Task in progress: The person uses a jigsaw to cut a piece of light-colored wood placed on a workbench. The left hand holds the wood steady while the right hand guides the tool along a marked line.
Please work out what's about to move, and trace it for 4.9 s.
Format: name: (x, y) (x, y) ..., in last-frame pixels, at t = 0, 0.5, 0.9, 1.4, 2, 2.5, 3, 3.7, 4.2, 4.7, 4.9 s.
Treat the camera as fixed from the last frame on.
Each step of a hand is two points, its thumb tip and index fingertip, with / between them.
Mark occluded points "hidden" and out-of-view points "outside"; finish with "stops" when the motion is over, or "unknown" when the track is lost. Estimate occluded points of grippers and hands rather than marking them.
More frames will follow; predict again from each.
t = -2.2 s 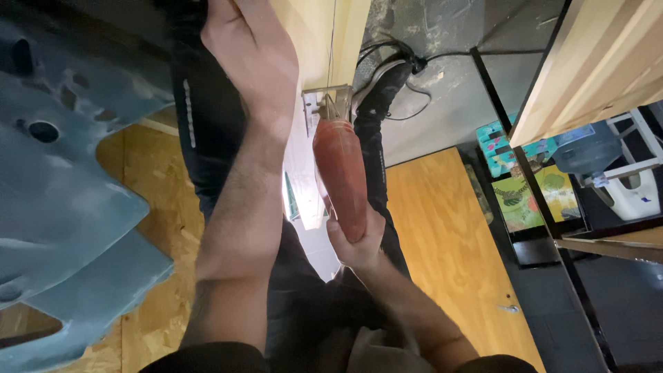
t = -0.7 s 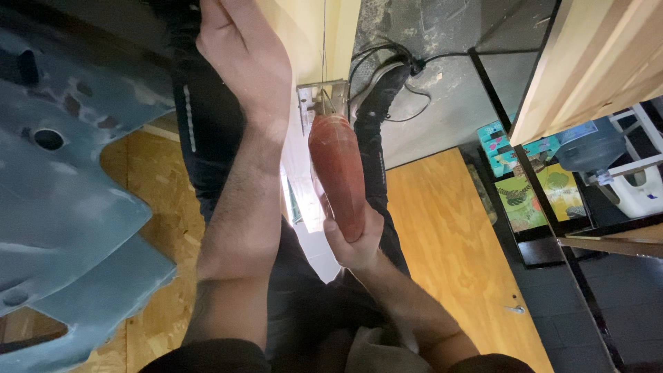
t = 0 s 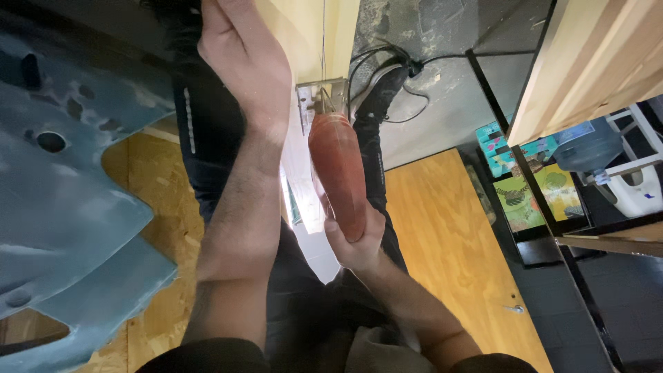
red-orange jigsaw: (337, 163) (337, 161) (337, 159) (335, 158) (336, 156) (336, 154) (334, 153) (337, 149) (338, 147) stops
left hand: outside outside outside outside outside outside outside outside outside outside outside/(244, 14)

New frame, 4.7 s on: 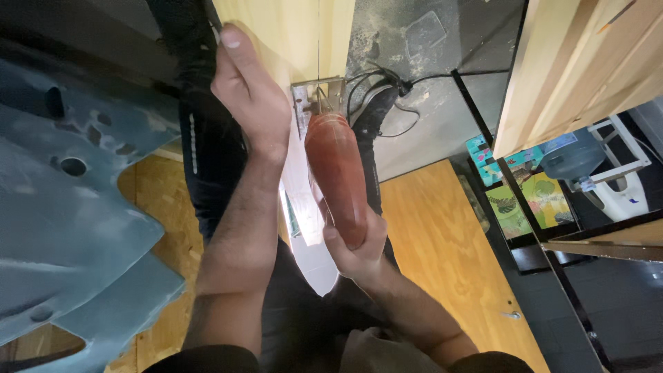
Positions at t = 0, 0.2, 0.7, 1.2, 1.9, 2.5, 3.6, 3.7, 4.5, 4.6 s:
red-orange jigsaw: (336, 167) (335, 165) (337, 165) (336, 162) (336, 158) (336, 153) (335, 150) (335, 150) (337, 144) (336, 142)
left hand: (227, 39)/(263, 52) (228, 39)/(256, 65) (224, 39)/(255, 64) (220, 38)/(251, 69) (222, 36)/(253, 65) (223, 36)/(250, 68) (223, 35)/(248, 71) (224, 35)/(250, 71) (221, 41)/(260, 60) (223, 42)/(262, 60)
right hand: (326, 228)/(333, 220) (324, 226)/(330, 220) (325, 224)/(331, 220) (325, 225)/(334, 221) (325, 222)/(335, 221) (327, 218)/(332, 216) (326, 218)/(336, 219) (329, 217)/(340, 222) (325, 211)/(329, 211) (321, 209)/(325, 211)

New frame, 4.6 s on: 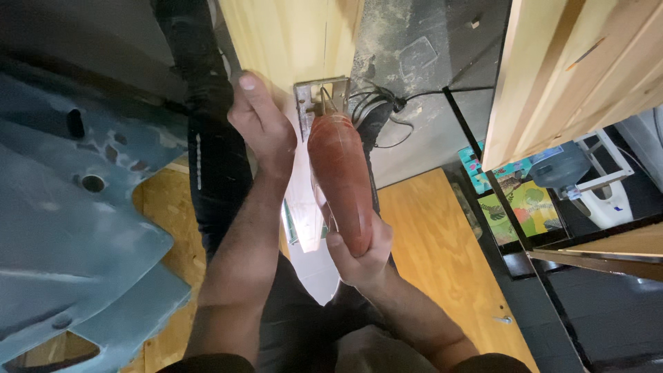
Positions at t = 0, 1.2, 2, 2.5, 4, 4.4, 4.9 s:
red-orange jigsaw: (339, 170) (339, 165) (351, 136) (340, 165) (330, 200) stops
right hand: (326, 229)/(329, 230) (325, 219)/(326, 222) (344, 201)/(347, 195) (331, 224)/(329, 212) (323, 246)/(330, 244) stops

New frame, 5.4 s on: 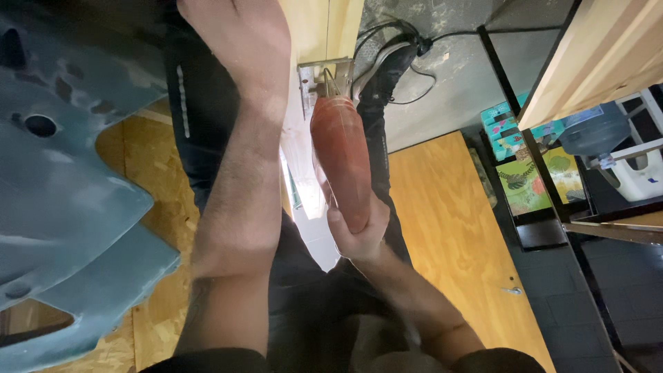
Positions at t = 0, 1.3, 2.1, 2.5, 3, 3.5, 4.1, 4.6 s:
red-orange jigsaw: (340, 150) (340, 147) (341, 143) (341, 141) (341, 140) (339, 139) (343, 136) (344, 132)

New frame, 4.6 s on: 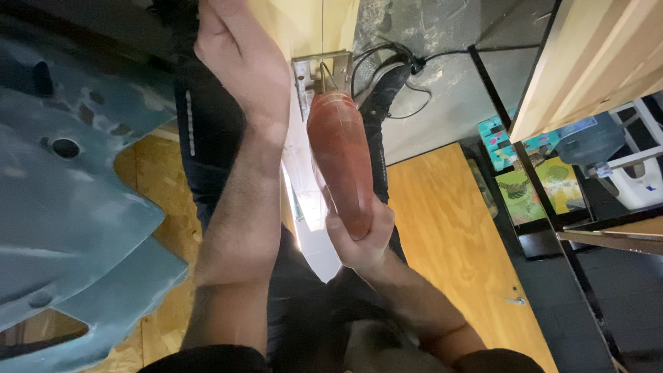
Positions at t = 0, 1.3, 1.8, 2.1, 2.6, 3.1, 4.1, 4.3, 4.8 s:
red-orange jigsaw: (339, 149) (338, 145) (336, 144) (337, 142) (337, 138) (340, 137) (341, 130) stops
left hand: outside/(253, 14) outside outside outside outside outside outside/(243, 22) stops
right hand: (328, 216)/(341, 219) (328, 213)/(340, 210) (328, 212)/(345, 216) (329, 211)/(352, 216) (327, 209)/(342, 206) (332, 207)/(351, 214) (329, 204)/(348, 215) stops

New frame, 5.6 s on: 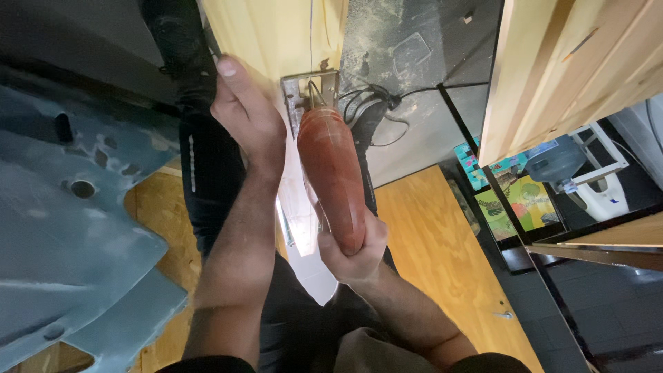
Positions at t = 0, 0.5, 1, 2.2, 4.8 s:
red-orange jigsaw: (329, 166) (330, 165) (330, 165) (330, 163) (328, 197)
left hand: (226, 69)/(252, 99) (226, 68)/(248, 100) (226, 68)/(248, 99) (219, 69)/(255, 87) (263, 143)/(279, 155)

